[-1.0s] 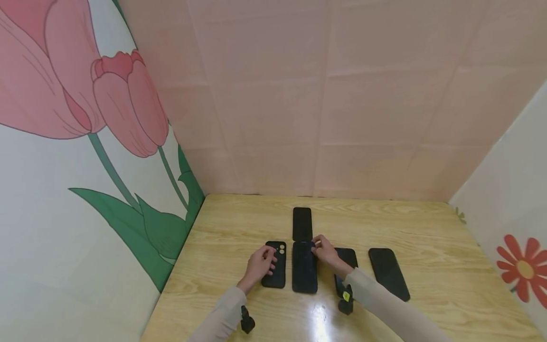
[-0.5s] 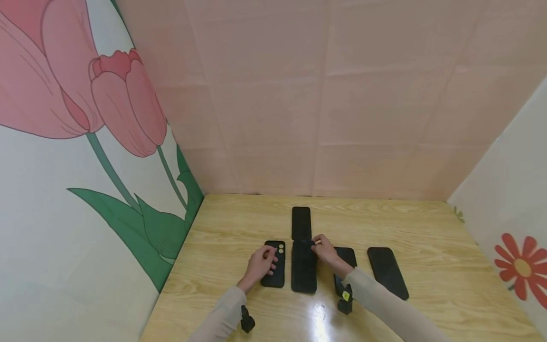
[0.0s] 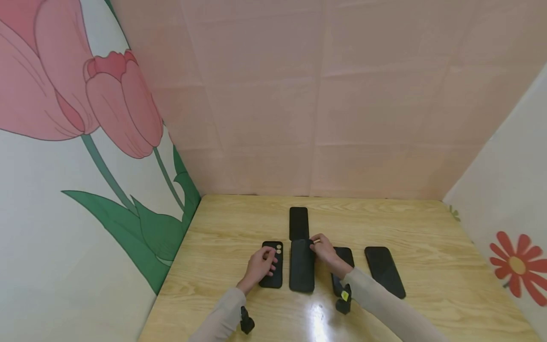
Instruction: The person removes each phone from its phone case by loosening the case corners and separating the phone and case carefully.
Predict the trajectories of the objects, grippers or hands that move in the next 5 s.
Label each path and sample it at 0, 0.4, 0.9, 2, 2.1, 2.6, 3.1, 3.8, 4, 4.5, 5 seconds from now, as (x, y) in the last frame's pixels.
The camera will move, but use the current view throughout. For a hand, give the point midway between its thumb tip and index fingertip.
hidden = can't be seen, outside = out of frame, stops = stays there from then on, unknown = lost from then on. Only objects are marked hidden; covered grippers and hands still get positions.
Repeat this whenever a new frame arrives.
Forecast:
black smartphone with silver edge: (302, 265) (302, 264) (301, 261) (296, 257) (296, 257) (295, 256) (294, 256) (292, 254) (291, 253) (291, 253) (295, 255)
dark phone case with camera cutouts: (302, 266) (302, 265) (301, 262) (296, 258) (296, 258) (295, 257) (294, 257) (292, 255) (291, 254) (291, 254) (295, 256)
left hand: (285, 252) (286, 252) (288, 251) (296, 248) (297, 248) (297, 250) (298, 249) (296, 246) (295, 245) (295, 245) (300, 246)
right hand: (322, 244) (323, 242) (322, 240) (316, 236) (315, 235) (315, 235) (313, 234) (311, 233) (309, 233) (309, 236) (313, 238)

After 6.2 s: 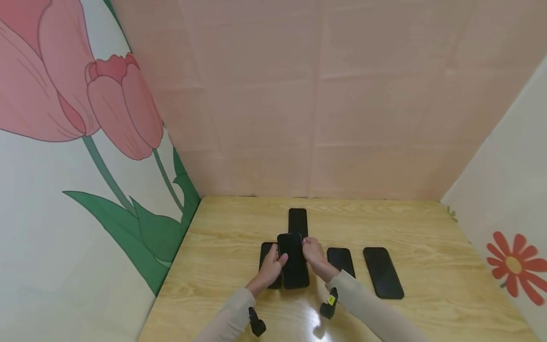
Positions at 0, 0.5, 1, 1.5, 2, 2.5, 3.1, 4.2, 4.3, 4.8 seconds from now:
black smartphone with silver edge: (293, 260) (291, 260) (289, 255) (288, 254) (285, 250) (282, 245) stops
dark phone case with camera cutouts: (293, 261) (292, 261) (290, 256) (289, 255) (285, 251) (282, 246) (286, 244) (285, 247) stops
left hand: (296, 250) (295, 248) (292, 248) (290, 247) (287, 244) stops
right hand: (313, 244) (312, 242) (307, 239) (305, 237) (305, 243) (303, 249) (312, 247) (308, 249) stops

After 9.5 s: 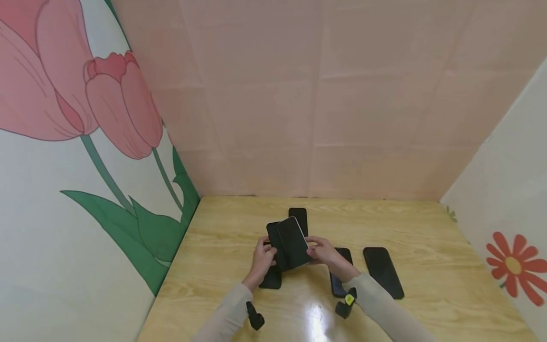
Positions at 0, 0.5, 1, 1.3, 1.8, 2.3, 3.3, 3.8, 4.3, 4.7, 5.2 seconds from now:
black smartphone with silver edge: (293, 241) (300, 237) (307, 230) (313, 229) (322, 228) (328, 222) (330, 224) stops
dark phone case with camera cutouts: (279, 247) (283, 248) (284, 252) (285, 254) (286, 257) (286, 258) (286, 260) (287, 260) (289, 262) (291, 262) (293, 263)
left hand: (283, 243) (283, 244) (284, 247) (285, 248) (288, 250) (288, 252) (288, 253) (289, 253) (291, 253) stops
right hand: (315, 247) (321, 242) (329, 236) (334, 235) (342, 234) (349, 228) (350, 230) (351, 231) stops

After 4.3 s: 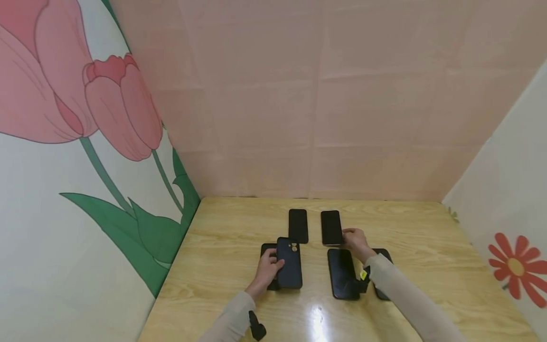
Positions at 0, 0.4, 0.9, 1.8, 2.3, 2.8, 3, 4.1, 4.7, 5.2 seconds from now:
dark phone case with camera cutouts: (289, 263) (291, 264) (293, 265) (295, 267) (298, 268) stops
right hand: (354, 234) (354, 233) (355, 233) (350, 235) (346, 245) (344, 247) (343, 247) (346, 247) (348, 248) (349, 251)

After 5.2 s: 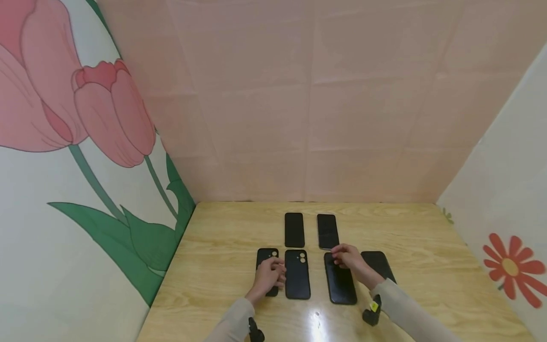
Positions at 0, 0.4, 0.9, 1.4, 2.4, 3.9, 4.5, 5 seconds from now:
black smartphone in dark case: (340, 278) (340, 278) (340, 278) (341, 278) (340, 278) (339, 278) (334, 272) (328, 269)
right hand: (345, 254) (347, 254) (349, 255) (353, 260) (351, 262) (352, 251) (349, 246) (343, 243)

